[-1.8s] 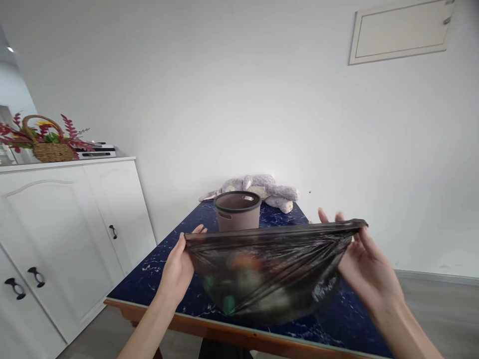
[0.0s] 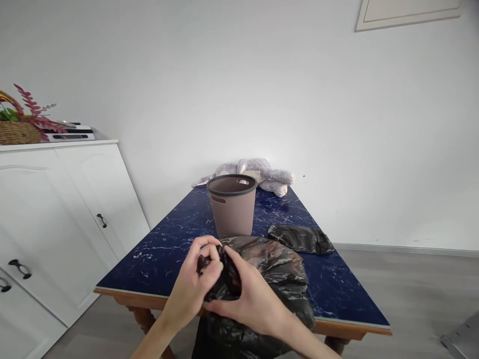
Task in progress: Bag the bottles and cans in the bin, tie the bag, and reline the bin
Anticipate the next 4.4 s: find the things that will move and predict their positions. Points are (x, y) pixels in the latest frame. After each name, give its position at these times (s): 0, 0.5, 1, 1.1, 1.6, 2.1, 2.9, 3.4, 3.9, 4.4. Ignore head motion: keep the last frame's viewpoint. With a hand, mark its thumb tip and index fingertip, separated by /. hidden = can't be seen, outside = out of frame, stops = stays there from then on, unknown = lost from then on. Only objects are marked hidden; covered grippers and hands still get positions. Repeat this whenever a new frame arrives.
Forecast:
black trash bag of bottles and cans: (266, 287) (252, 309) (249, 299) (250, 300) (254, 299) (250, 305) (252, 300) (248, 299) (250, 293) (256, 297)
left hand: (223, 261)/(220, 248) (238, 286)/(235, 264) (207, 241)/(216, 251) (209, 240)/(208, 258) (215, 239)/(219, 257) (229, 248)/(233, 264) (231, 261)/(239, 241) (248, 281)/(216, 231) (235, 278)/(231, 272) (250, 272)/(240, 276)
right hand: (212, 300)/(215, 263) (217, 267)/(223, 284) (288, 232)/(285, 257) (292, 243)/(280, 243) (254, 247)/(249, 247) (244, 232)/(244, 249) unknown

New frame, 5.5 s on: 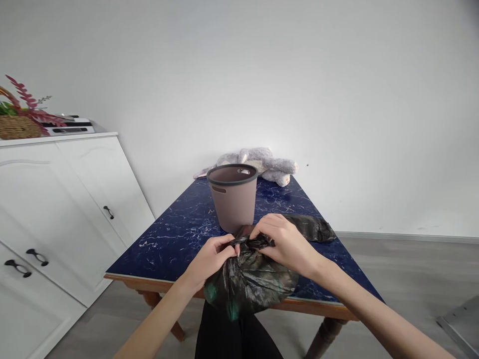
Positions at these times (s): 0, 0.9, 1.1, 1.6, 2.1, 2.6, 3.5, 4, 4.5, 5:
black trash bag of bottles and cans: (249, 274) (245, 273) (248, 273) (245, 277) (306, 222) (288, 195) stops
mauve plastic waste bin: (234, 198) (234, 198) (234, 198) (234, 198) (234, 198) (234, 198) (223, 198) (206, 197) (209, 192) (209, 192)
empty black bin liner: (308, 228) (308, 228) (308, 228) (308, 228) (308, 228) (308, 228) (308, 228) (308, 228) (284, 229) (285, 237)
left hand: (240, 249)/(238, 259) (224, 227)/(231, 234) (221, 231)/(228, 237) (216, 233)/(224, 235) (211, 238)/(212, 239) stops
right hand: (256, 243)/(253, 242) (267, 271)/(256, 268) (280, 285)/(269, 284) (242, 262)/(244, 263) (314, 192)/(307, 193) (286, 185)/(288, 185) (238, 190)/(238, 182) (217, 193)/(216, 178) (288, 235)/(284, 229) (297, 232)/(298, 223)

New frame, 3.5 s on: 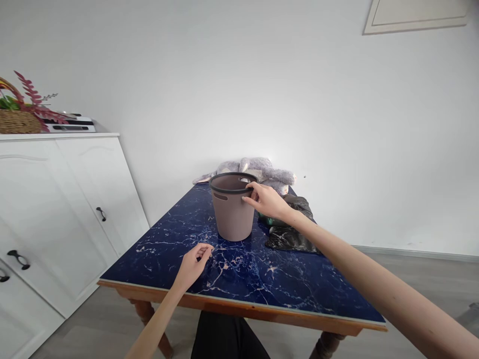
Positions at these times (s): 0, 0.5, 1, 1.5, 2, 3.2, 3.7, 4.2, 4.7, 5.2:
mauve plastic waste bin: (233, 206) (215, 204) (219, 200) stops
empty black bin liner: (288, 238) (288, 238) (290, 239) (288, 247) (289, 253) (286, 273) (291, 287) (260, 241) (280, 284) (228, 277)
left hand: (213, 249)/(214, 251) (212, 249)/(213, 250) (212, 249)/(214, 250) (214, 248)/(215, 250) (225, 254)/(226, 255) (237, 270)/(231, 285) (269, 272)/(267, 280) (217, 233)/(224, 223) (229, 260)/(219, 242) (184, 211)/(175, 212)
right hand: (244, 199)/(244, 191) (222, 200)/(221, 186) (289, 245)/(285, 239) (298, 243)/(299, 234) (302, 271)/(304, 269) (307, 262)/(307, 260) outside/(258, 354) (279, 355)/(268, 330) (292, 263)/(286, 239) unknown

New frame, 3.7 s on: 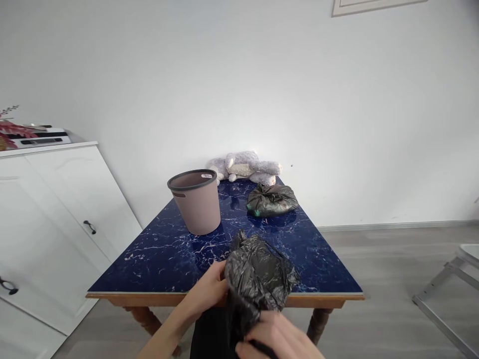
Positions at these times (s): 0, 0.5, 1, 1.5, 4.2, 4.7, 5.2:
mauve plastic waste bin: (196, 201) (196, 201) (196, 201) (196, 201) (194, 205) (220, 254) (212, 249)
empty black bin liner: (257, 277) (222, 239) (228, 279) (192, 278) hidden hidden (244, 248)
left hand: (247, 265)/(249, 272) (192, 234)/(203, 223) (203, 259)/(197, 243) (155, 218)/(150, 219) (183, 195)/(172, 181) (200, 239)/(210, 205) (187, 231)/(191, 198)
right hand: (250, 346)/(233, 343) (260, 340)/(251, 318) (260, 255)/(261, 232) unknown

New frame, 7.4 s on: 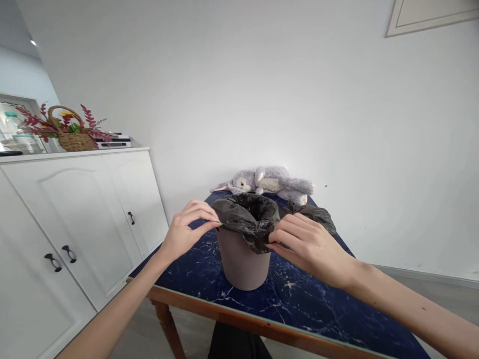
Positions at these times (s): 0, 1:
mauve plastic waste bin: (245, 251) (297, 259)
empty black bin liner: (250, 219) (293, 246)
left hand: (219, 223)/(218, 226) (205, 249)/(200, 267)
right hand: (273, 245)/(273, 249) (315, 257)/(312, 252)

